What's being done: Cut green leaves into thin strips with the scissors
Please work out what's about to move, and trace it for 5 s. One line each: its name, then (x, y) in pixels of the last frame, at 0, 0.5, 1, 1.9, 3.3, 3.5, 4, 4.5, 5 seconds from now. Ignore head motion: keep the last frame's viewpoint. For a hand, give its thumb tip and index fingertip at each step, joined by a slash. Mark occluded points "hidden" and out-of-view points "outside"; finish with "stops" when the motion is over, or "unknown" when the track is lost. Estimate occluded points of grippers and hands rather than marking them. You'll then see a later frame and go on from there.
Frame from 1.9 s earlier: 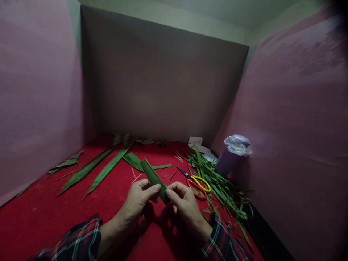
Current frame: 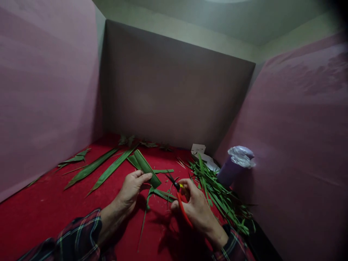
scissors with red and yellow handles: (181, 195) (174, 204) (174, 205) stops
folded green leaf piece: (147, 169) (148, 168) (151, 170) (150, 171) (152, 173) (152, 173) (154, 174) (155, 177) (155, 177)
left hand: (154, 174)/(152, 177) (155, 173)/(154, 175) (157, 175)/(156, 178) (156, 175)/(155, 178) (157, 177)/(155, 180) (157, 177)/(155, 180) (159, 181)/(157, 183) (161, 184)/(160, 186) (160, 181)/(159, 183)
right hand: (175, 201)/(179, 185) (167, 212)/(172, 207) (166, 213)/(172, 210) (164, 213)/(170, 209) (163, 212)/(168, 210) (163, 214)/(167, 209) (162, 213)/(167, 208) (162, 212)/(167, 207) (163, 209)/(166, 206)

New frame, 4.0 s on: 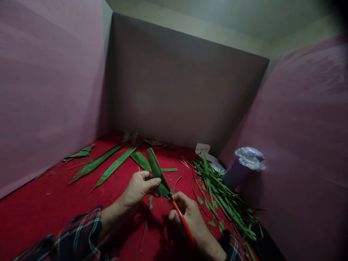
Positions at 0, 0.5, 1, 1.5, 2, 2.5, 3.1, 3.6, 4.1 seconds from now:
folded green leaf piece: (158, 173) (159, 175) (159, 176) (157, 178) (159, 182) stops
right hand: (166, 213)/(171, 208) (166, 212)/(171, 207) (167, 209)/(169, 205) (167, 214)/(168, 208) (165, 213)/(168, 199) (166, 214)/(168, 202) (163, 210)/(171, 203) (163, 210)/(172, 200) (162, 212)/(168, 200)

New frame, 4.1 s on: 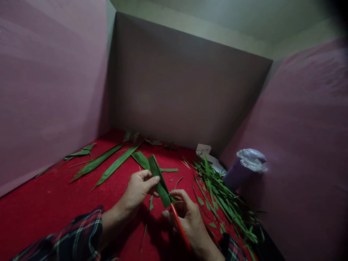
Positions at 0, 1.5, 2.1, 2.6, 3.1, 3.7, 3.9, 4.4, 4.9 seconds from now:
right hand: (163, 213)/(169, 200) (174, 196)/(170, 203) (175, 199)/(172, 206) (176, 196)/(179, 207) (180, 203)/(176, 206) (168, 217)/(168, 197) (168, 211)/(166, 204) (168, 210)/(167, 206) (168, 210)/(165, 207)

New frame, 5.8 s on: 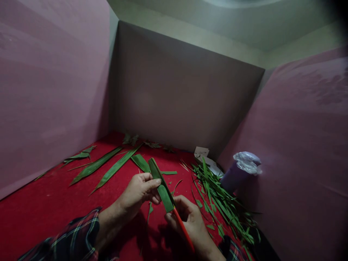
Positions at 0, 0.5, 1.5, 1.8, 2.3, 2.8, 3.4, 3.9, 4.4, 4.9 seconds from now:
folded green leaf piece: (162, 186) (161, 186) (162, 185) (161, 186) (162, 186) (162, 187) (165, 192) (168, 200) stops
left hand: (163, 180)/(160, 186) (162, 181)/(159, 187) (164, 180)/(159, 187) (165, 181)/(159, 187) (165, 180)/(159, 187) (165, 182)/(160, 188) (168, 187)/(163, 193) (172, 192)/(168, 200) (162, 178)/(161, 182) (162, 179)/(161, 183)
right hand: (165, 216)/(167, 210) (167, 213)/(167, 203) (167, 212)/(169, 201) (166, 211)/(166, 208) (165, 216)/(168, 211) (164, 214)/(168, 212) (161, 216)/(166, 209) (163, 214)/(168, 210) (163, 218)/(169, 211) (161, 222)/(169, 214)

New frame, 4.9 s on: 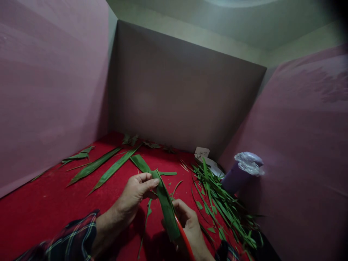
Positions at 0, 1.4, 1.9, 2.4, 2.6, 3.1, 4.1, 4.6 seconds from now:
scissors with red and yellow handles: (176, 217) (174, 216) (174, 214) (170, 211) (172, 211) (176, 218) (172, 213) (171, 213)
right hand: (159, 226)/(168, 216) (168, 220)/(165, 203) (168, 222)/(168, 209) (160, 225)/(166, 203) (158, 233)/(163, 203) (161, 226)/(159, 211) (162, 222)/(161, 212) (159, 224)/(162, 211)

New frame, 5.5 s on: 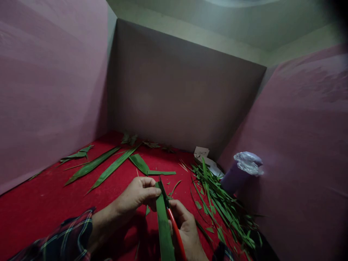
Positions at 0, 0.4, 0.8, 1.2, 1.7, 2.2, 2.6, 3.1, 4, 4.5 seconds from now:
scissors with red and yellow handles: (171, 214) (197, 199) (207, 182) (186, 206) (183, 210) (176, 212) (193, 202) (188, 210) (182, 210) (181, 210)
folded green leaf piece: (163, 220) (163, 222) (164, 211) (166, 203) (165, 200) (165, 199) (165, 199) (169, 211) (166, 213) (166, 212)
left hand: (165, 192)/(157, 196) (164, 192)/(156, 196) (162, 186)/(154, 191) (161, 181)/(156, 186) (161, 184)/(160, 176) (163, 203)/(167, 212) (168, 197)/(165, 198) (173, 205)/(167, 208) (170, 201)/(165, 206) (169, 199)/(166, 205)
right hand: (166, 221)/(161, 207) (205, 190)/(189, 193) (197, 183)/(212, 175) (174, 206)/(181, 195) (176, 209)/(182, 195) (179, 218)/(173, 202) (182, 197)/(193, 189) (173, 206)/(183, 196) (170, 210)/(179, 198) (168, 210)/(178, 198)

